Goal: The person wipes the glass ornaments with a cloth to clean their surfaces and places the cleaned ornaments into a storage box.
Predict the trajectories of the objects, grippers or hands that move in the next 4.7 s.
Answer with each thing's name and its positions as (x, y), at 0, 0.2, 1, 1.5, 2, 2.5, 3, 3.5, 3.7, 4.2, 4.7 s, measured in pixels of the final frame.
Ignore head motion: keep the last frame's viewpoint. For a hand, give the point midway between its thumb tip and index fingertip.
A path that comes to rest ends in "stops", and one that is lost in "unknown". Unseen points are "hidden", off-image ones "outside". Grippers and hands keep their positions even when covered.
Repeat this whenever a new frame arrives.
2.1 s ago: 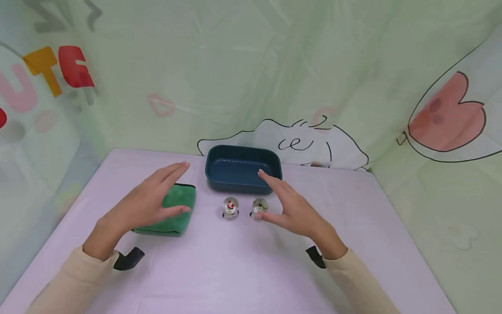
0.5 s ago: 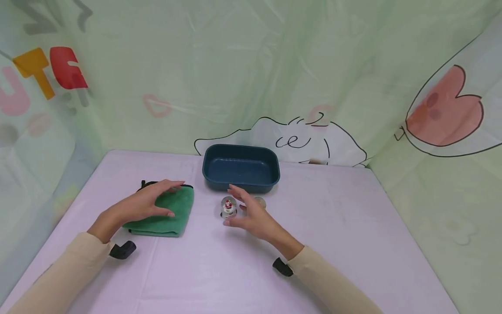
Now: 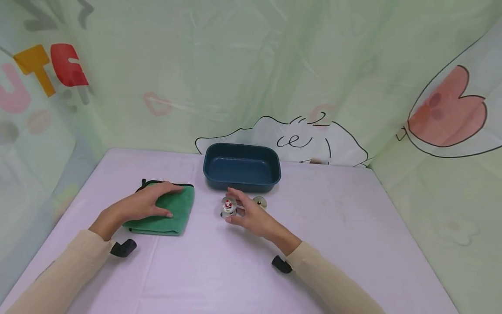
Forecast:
green cloth with black trim: (163, 209) (163, 209) (164, 209) (164, 210) (166, 210) (169, 208) (180, 202) (196, 195) (202, 194) (213, 188) (224, 186)
Santa snow globe with white base: (229, 207) (229, 207) (223, 211) (223, 214) (228, 210) (228, 209) (233, 202) (236, 194) (237, 191) (237, 185) (242, 178)
left hand: (190, 202) (191, 204) (194, 207) (192, 210) (190, 204) (190, 192) (196, 187) (207, 181) (212, 179) (227, 176) (237, 173)
right hand: (239, 203) (238, 204) (231, 211) (232, 213) (237, 210) (236, 209) (241, 205) (242, 197) (243, 191) (242, 188) (247, 179)

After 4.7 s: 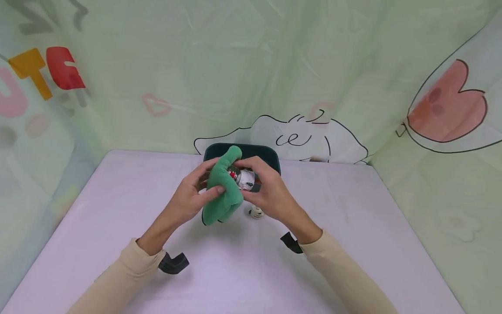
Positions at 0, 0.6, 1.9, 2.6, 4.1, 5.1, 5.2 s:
Santa snow globe with white base: (241, 178) (237, 174) stops
left hand: (236, 173) (231, 170) (230, 171) (226, 164) (231, 171) (230, 166) (230, 167)

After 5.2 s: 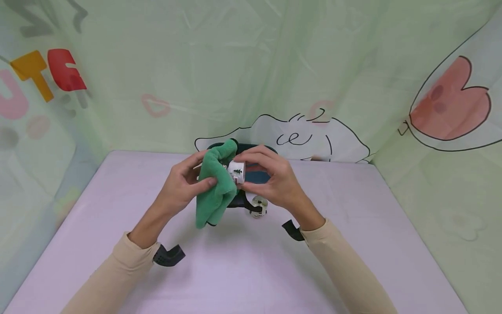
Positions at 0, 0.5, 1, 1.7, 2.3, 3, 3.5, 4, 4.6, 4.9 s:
left hand: (229, 166) (233, 172) (237, 176) (230, 166) (231, 165) (236, 175) (233, 171) (227, 163) (230, 165) (231, 171)

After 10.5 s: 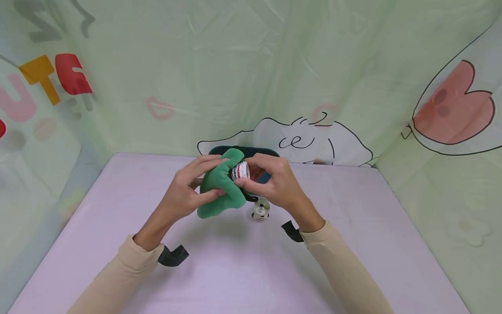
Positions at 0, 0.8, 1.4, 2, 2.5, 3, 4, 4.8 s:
left hand: (236, 178) (232, 169) (232, 171) (237, 177) (240, 181) (234, 173) (229, 164) (233, 167)

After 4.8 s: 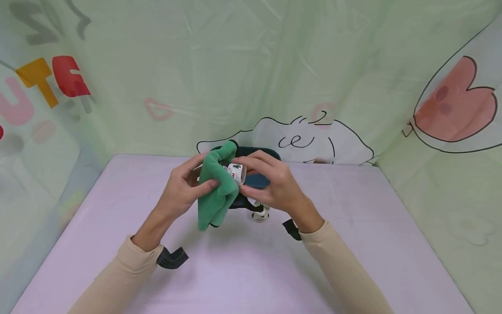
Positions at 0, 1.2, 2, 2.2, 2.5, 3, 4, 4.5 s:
left hand: (231, 168) (232, 172) (227, 165) (229, 165) (229, 165) (231, 168) (236, 177) (234, 175)

